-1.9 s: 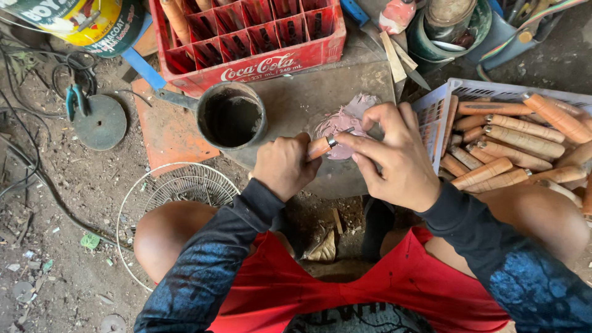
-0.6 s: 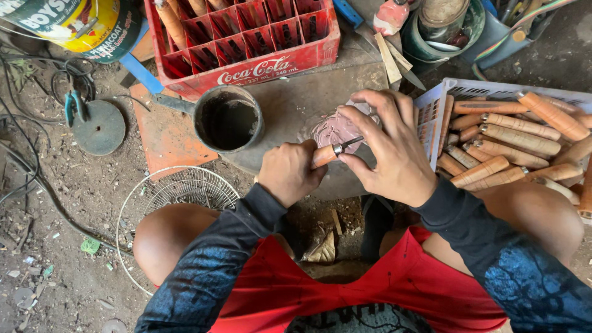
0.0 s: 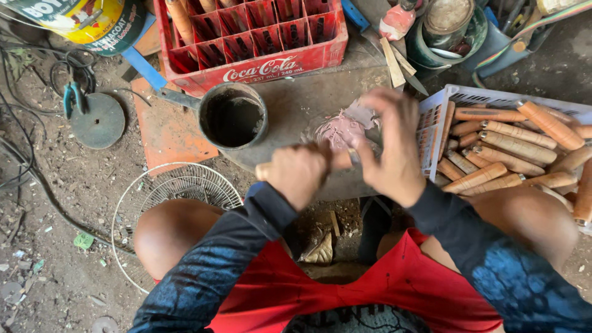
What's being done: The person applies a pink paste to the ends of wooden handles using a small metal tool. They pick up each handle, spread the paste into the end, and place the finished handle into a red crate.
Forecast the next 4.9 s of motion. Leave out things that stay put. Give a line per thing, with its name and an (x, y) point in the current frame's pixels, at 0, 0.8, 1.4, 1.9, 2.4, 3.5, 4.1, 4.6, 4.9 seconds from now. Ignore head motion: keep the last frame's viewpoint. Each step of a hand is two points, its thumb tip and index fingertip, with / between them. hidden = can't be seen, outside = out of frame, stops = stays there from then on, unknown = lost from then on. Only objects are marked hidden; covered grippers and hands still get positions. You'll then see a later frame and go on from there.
wooden-handled tool with bent metal shank: (337, 160) (302, 134) (289, 124) (294, 127) (303, 133) (340, 178) (340, 179) (338, 181) (335, 183)
left hand: (323, 166)/(321, 154) (312, 143)/(306, 133) (299, 134)/(289, 130) (302, 136)/(291, 133) (313, 142)/(303, 136) (359, 198)/(345, 197) (358, 198)/(345, 198) stops
right hand: (353, 127)/(371, 92) (439, 97)/(427, 79) (402, 115)/(379, 104) (400, 130)/(381, 116) (398, 135)/(384, 113) (419, 148)/(391, 163) (419, 155)/(387, 167) (416, 159)/(383, 173) (414, 162)/(380, 177)

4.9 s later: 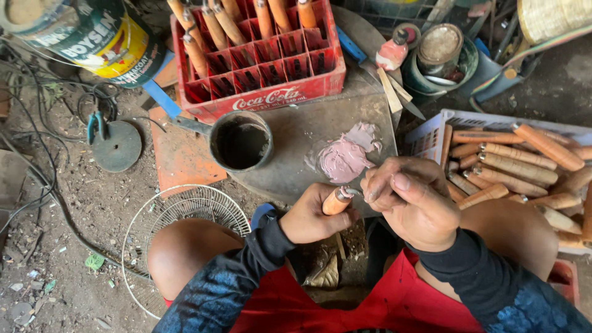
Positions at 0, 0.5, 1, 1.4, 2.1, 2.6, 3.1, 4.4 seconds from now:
wooden-handled tool with bent metal shank: (337, 202) (332, 205) (340, 210) (344, 209) (350, 212) (355, 214) stops
left hand: (356, 219)/(343, 220) (352, 220)/(352, 219) (356, 219)/(351, 223) (359, 221)/(357, 223) (369, 229)/(364, 230) (372, 230)/(365, 232) (370, 226)/(370, 228) (373, 225)/(370, 227)
right hand: (407, 183)/(376, 196) (397, 202)/(372, 216) (423, 211)/(407, 235) (432, 207)/(409, 228) (455, 207)/(421, 229) (461, 219)/(442, 244) (473, 215)/(431, 237) (471, 210)/(430, 232)

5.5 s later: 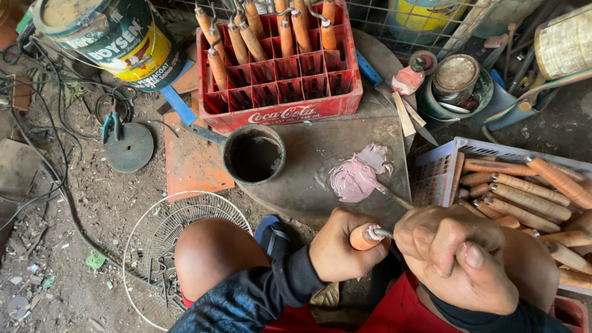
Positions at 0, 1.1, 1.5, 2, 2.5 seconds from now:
wooden-handled tool with bent metal shank: (365, 236) (355, 216) (357, 217) (353, 208) (335, 243)
left hand: (384, 247)/(375, 252) (372, 229)/(373, 230) (372, 227)/(371, 230) (369, 223)/(367, 226) (354, 252)/(352, 248)
right hand: (475, 256)/(450, 272) (460, 207)/(420, 229) (447, 214)/(427, 238) (473, 180)/(430, 184) (282, 153)/(281, 148)

